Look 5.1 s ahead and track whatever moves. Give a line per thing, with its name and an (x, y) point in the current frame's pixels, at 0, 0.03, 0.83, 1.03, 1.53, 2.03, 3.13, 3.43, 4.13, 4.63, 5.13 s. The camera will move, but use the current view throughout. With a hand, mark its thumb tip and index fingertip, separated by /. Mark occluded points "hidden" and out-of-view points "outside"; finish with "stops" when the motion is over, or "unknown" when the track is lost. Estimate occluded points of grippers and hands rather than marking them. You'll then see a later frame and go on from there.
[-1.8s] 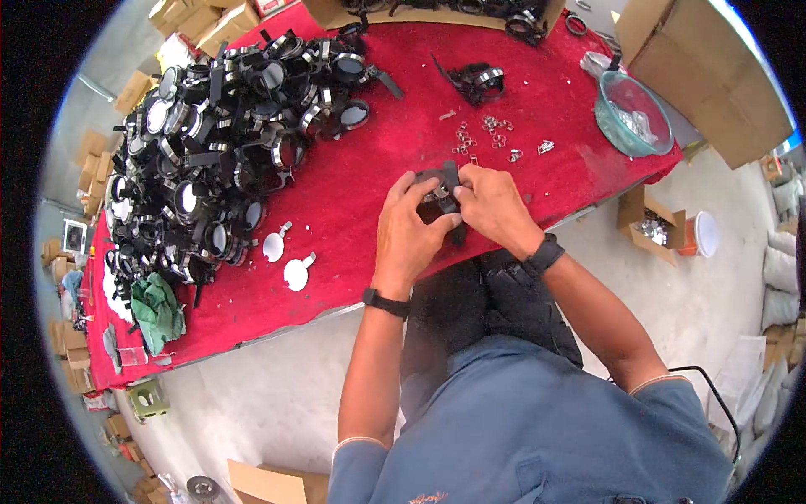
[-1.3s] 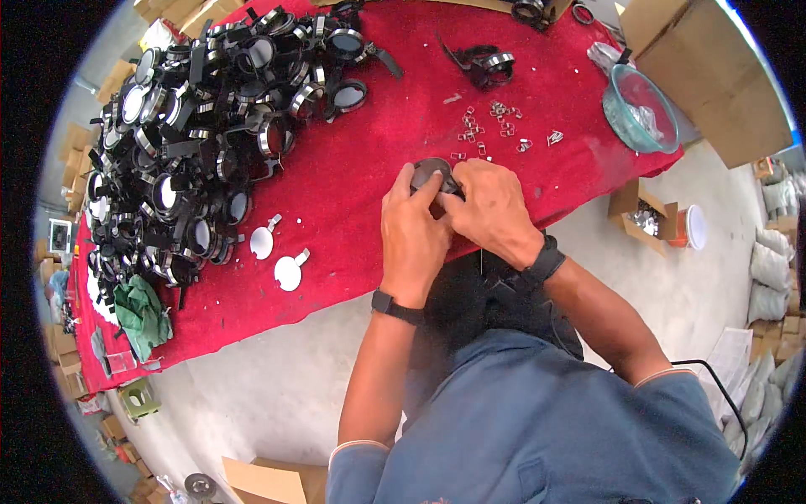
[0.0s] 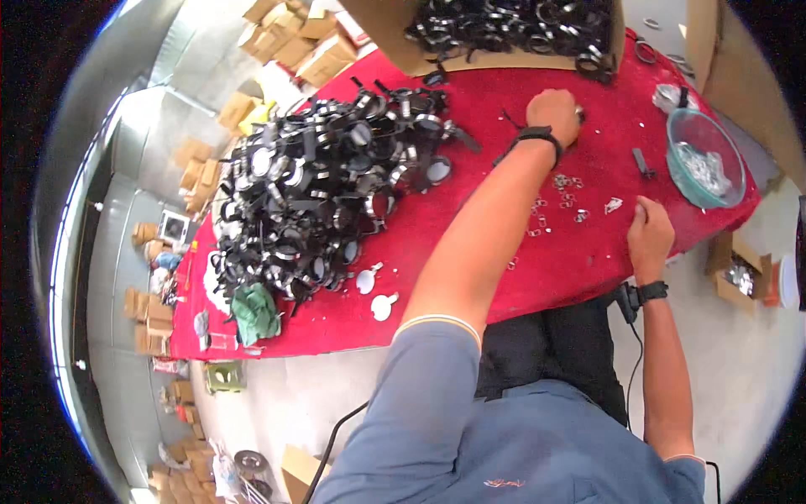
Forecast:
steel ring with black handle: (576, 116) (575, 107) (487, 291) (459, 293) (477, 240) (467, 245) (484, 249) (487, 251) (491, 251) (497, 252) (481, 264)
round metal lid with tab: (382, 307) (382, 307) (382, 307) (382, 307) (385, 305) (443, 319) (485, 243) (487, 245) (491, 243) (496, 244) (482, 262)
left hand: (571, 112)/(560, 111) (570, 103)/(561, 104) (475, 286)/(488, 292) (448, 295)/(463, 296) (391, 311)/(378, 298) (450, 310)/(445, 310) (494, 254)/(474, 231) (500, 256)/(479, 230) (497, 260)/(485, 238) (491, 265)/(488, 242) (467, 257)/(479, 257)
right hand: (640, 206)/(639, 197) (639, 205)/(638, 197) (516, 321)/(518, 277) (494, 324)/(493, 298) (492, 260)/(503, 246) (468, 321)/(461, 296) (506, 238)/(511, 231) (511, 242)/(514, 236) (514, 255)/(513, 249) (511, 232)/(518, 243) (487, 257)/(498, 249)

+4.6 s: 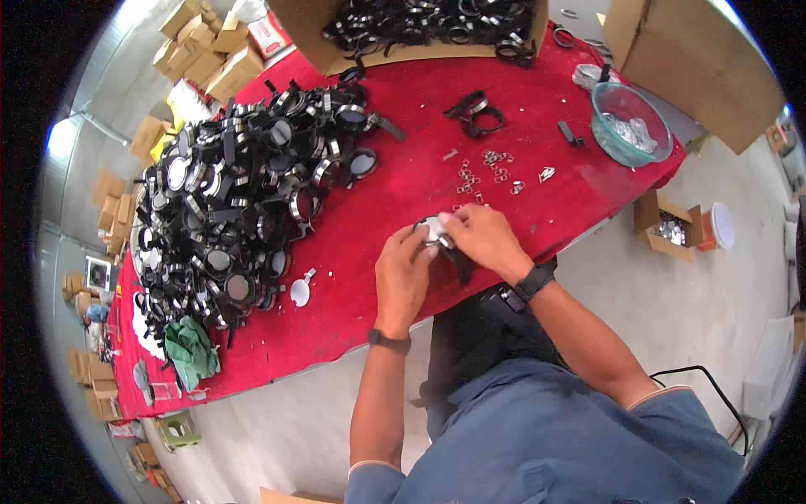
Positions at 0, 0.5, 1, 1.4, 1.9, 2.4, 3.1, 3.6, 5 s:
steel ring with black handle: (437, 236) (422, 251) (427, 233) (426, 235) (425, 225) stops
round metal lid with tab: (435, 228) (423, 249) (427, 224) (426, 228) (425, 217) stops
small metal pin: hidden hidden hidden hidden hidden hidden hidden (544, 176) (433, 225)
left hand: (431, 252)/(423, 229) (404, 248)/(415, 246) (434, 264)/(419, 228) (438, 267)/(420, 234) (438, 251)/(422, 221) (429, 249)/(421, 222) (423, 237)/(426, 218) (423, 237)/(420, 218) (421, 240)/(418, 219)
right hand: (446, 215)/(454, 226) (425, 244)/(434, 235) (424, 219)/(434, 220) (478, 209)/(483, 209) (475, 212)/(477, 209) (451, 236)/(447, 231) (444, 237)/(436, 233) (547, 173)/(546, 174) (437, 222)/(434, 228)

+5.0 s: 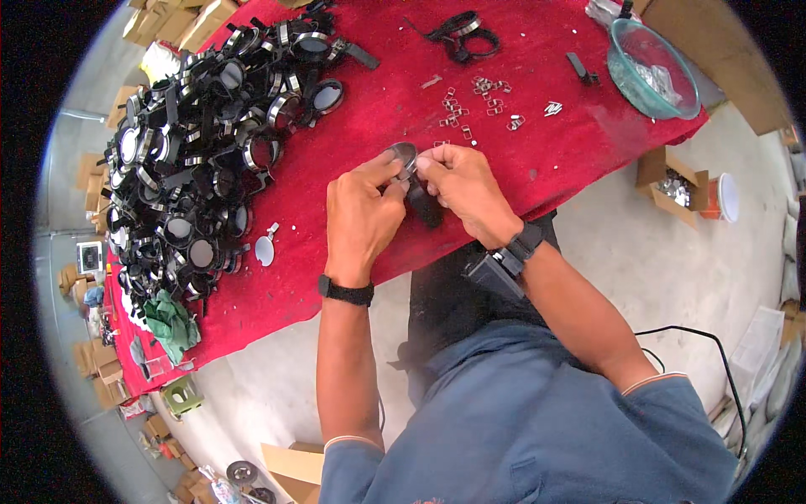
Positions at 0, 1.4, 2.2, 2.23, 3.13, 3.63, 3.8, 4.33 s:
small black hand tool: (581, 68) (581, 68) (581, 68) (581, 68) (581, 68) (581, 68) (574, 61) (547, 70)
left hand: (396, 183)/(393, 157) (396, 183)/(391, 159) (392, 186)/(390, 160) (393, 186)/(390, 160) (396, 183)/(394, 157) (400, 185)/(390, 160) (416, 192)/(397, 156) (428, 200)/(402, 153)
right hand: (416, 160)/(413, 168) (412, 161)/(414, 171) (407, 166)/(412, 172) (407, 166)/(412, 171) (421, 193)/(413, 175) (546, 92)/(541, 78) (578, 65)/(574, 59) (551, 89)/(551, 76)

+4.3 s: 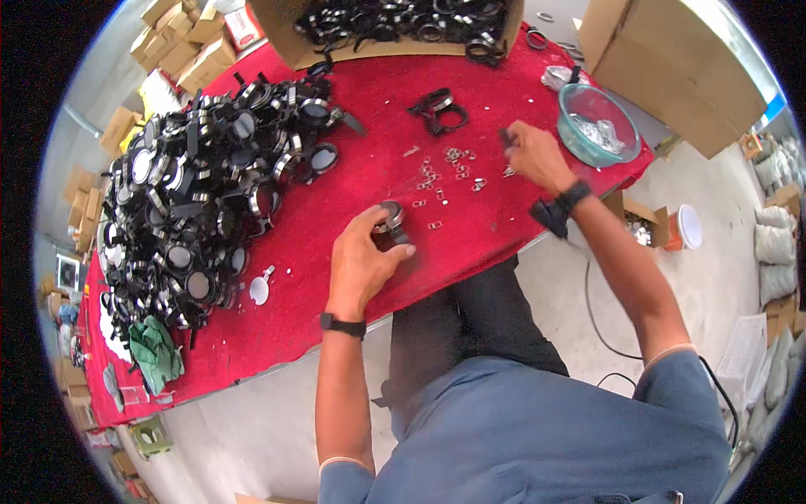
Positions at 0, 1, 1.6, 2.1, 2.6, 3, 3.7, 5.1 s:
small black hand tool: (506, 137) (401, 220) (540, 120) (524, 95) stops
steel ring with black handle: (388, 218) (387, 216) (236, 126) (228, 114) hidden hidden hidden hidden
round metal lid with tab: (388, 212) (386, 210) (237, 118) hidden hidden hidden hidden hidden
steel ring with black handle: (437, 101) (437, 101) (437, 101) (437, 101) (437, 101) (424, 109) (391, 88) (395, 203)
left hand: (407, 251)/(386, 211) (398, 237)/(391, 213) (269, 160)/(254, 126) (253, 131)/(242, 106) (312, 104)/(296, 85) (400, 134)/(403, 122) (384, 112)/(373, 113) (269, 297)/(254, 290)
right hand: (510, 153)/(509, 143) (397, 229)/(404, 220) (542, 141)/(538, 119) (527, 177)/(525, 170) (529, 178)/(528, 174) (527, 178)/(526, 172) (528, 176)/(528, 169) (411, 241)/(424, 214)

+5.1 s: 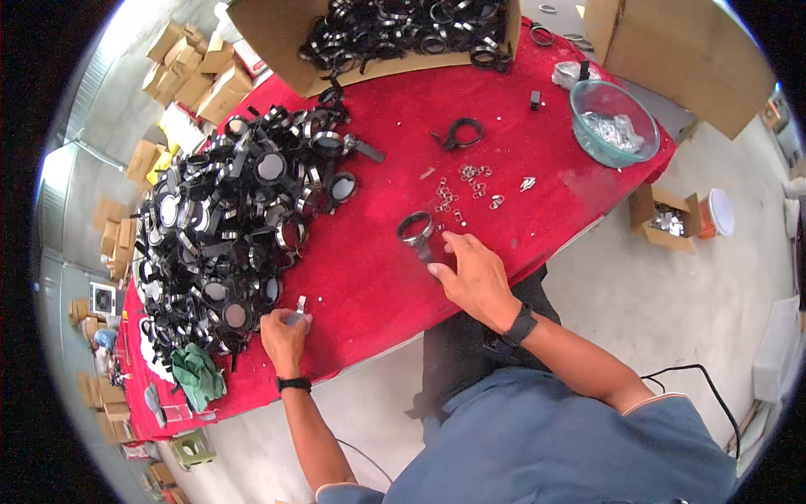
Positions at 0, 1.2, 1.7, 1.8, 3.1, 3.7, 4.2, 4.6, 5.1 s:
round metal lid with tab: (292, 319) (420, 219) (417, 227) (417, 226) (418, 233) (415, 233) (418, 230) stops
left hand: (306, 320)/(291, 314) (403, 249)/(387, 216) (422, 242)/(402, 219) (422, 242)/(402, 220) (429, 271)/(413, 234) (426, 270)/(412, 232) (433, 259)/(422, 227) (425, 245)/(425, 227) (423, 246)/(424, 227)
right hand: (434, 265)/(445, 236) (445, 215)/(445, 207) (435, 230)/(434, 227) (435, 231)/(434, 228) (492, 188)/(487, 184) (459, 247)/(458, 243) (452, 239)/(438, 233) (443, 241)/(430, 231) (440, 242)/(428, 231)

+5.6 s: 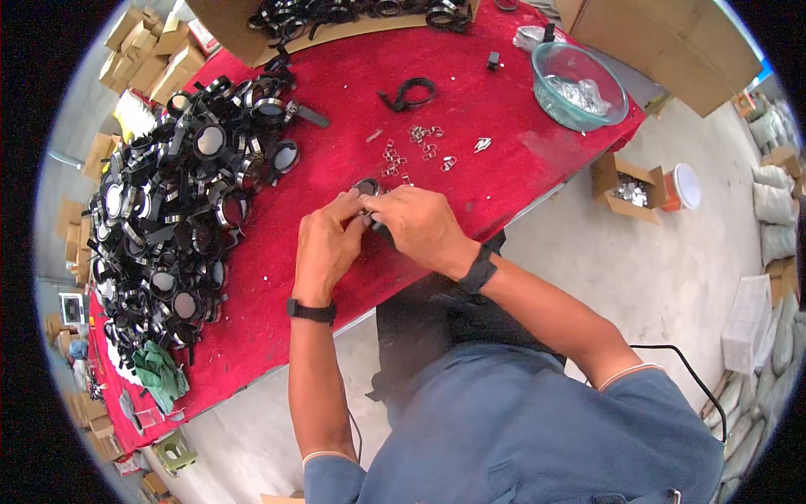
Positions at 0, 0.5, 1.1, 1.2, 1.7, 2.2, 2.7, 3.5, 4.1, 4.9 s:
right hand: (382, 213)/(373, 203) (486, 136)/(486, 133) (472, 139)/(472, 134) (476, 131)/(474, 125) (385, 194)/(382, 200) (380, 203)/(384, 208) (381, 204)/(383, 203) (384, 208)/(386, 207) stops

